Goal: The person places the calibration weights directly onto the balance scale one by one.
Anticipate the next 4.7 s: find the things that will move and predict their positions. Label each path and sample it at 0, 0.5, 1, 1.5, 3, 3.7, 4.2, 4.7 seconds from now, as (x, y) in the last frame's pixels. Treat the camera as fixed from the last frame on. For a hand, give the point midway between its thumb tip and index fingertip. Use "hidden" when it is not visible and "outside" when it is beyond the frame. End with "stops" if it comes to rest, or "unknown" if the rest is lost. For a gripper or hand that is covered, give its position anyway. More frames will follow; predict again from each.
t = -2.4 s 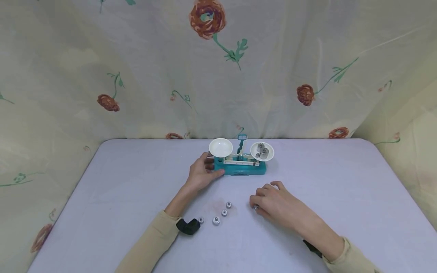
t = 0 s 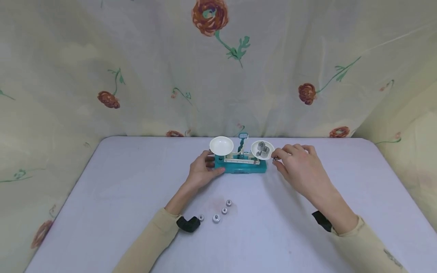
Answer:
small silver calibration weight: (275, 159) (271, 151) (269, 150) stops
right hand: (276, 160) (275, 151) (272, 150) (273, 149) (272, 156) (266, 161) stops

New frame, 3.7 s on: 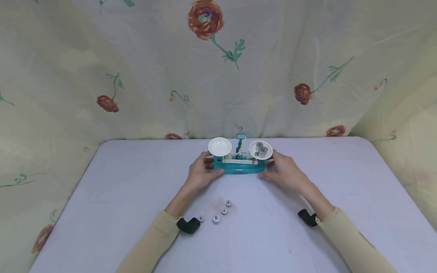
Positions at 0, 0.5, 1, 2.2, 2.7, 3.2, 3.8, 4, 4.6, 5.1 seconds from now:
medium silver calibration weight: (228, 203) (228, 203) (228, 203) hidden hidden hidden hidden (226, 189) (221, 177) (220, 170)
left hand: (223, 160) (222, 160) (215, 160) (234, 201) (230, 200) (230, 194) (232, 188) (232, 185) (229, 175) (228, 169)

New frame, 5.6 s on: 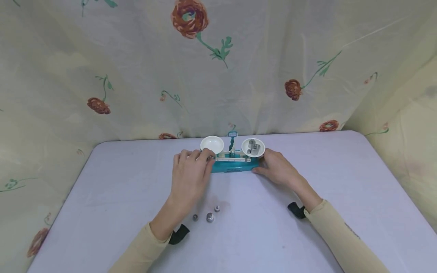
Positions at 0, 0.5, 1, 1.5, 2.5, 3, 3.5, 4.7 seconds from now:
medium silver calibration weight: (210, 158) (209, 151) (209, 144) hidden hidden hidden (211, 142) (211, 142)
left hand: (219, 158) (217, 151) (217, 145) (218, 141) (217, 143) (218, 143) (218, 149) (228, 185)

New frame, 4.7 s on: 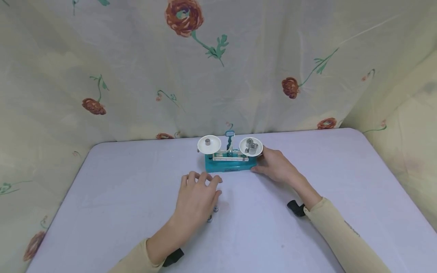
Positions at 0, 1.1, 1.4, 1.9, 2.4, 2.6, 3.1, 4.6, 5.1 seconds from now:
small silver calibration weight: (216, 209) hidden hidden hidden hidden (215, 179) (212, 174) (204, 145) (203, 145)
left hand: (225, 184) (223, 203) (222, 203) (225, 196) (221, 182) (221, 178) (220, 173) (213, 144) (214, 143)

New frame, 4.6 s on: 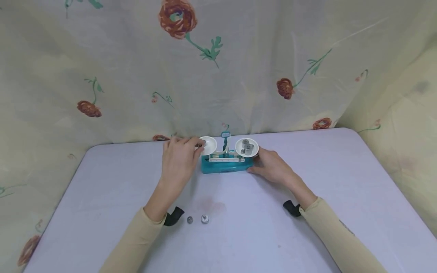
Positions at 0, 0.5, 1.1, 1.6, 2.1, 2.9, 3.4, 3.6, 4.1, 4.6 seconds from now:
left hand: (209, 145) (210, 144) (209, 144) (208, 146) (207, 150) (211, 169) (214, 179) (214, 185) (218, 194) (218, 205)

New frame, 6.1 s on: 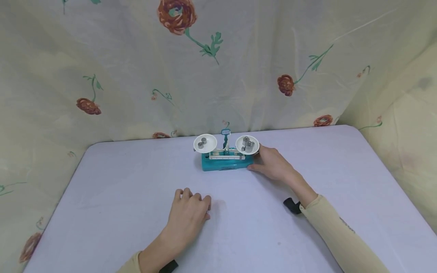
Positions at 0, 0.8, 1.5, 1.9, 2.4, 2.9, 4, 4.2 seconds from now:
large silver calibration weight: hidden (207, 195) (204, 176) (203, 166) (204, 157) (205, 150) (205, 146) (205, 146)
left hand: (214, 208) (213, 193) (213, 176) (213, 167) (213, 157) (214, 150) (213, 144) (213, 144)

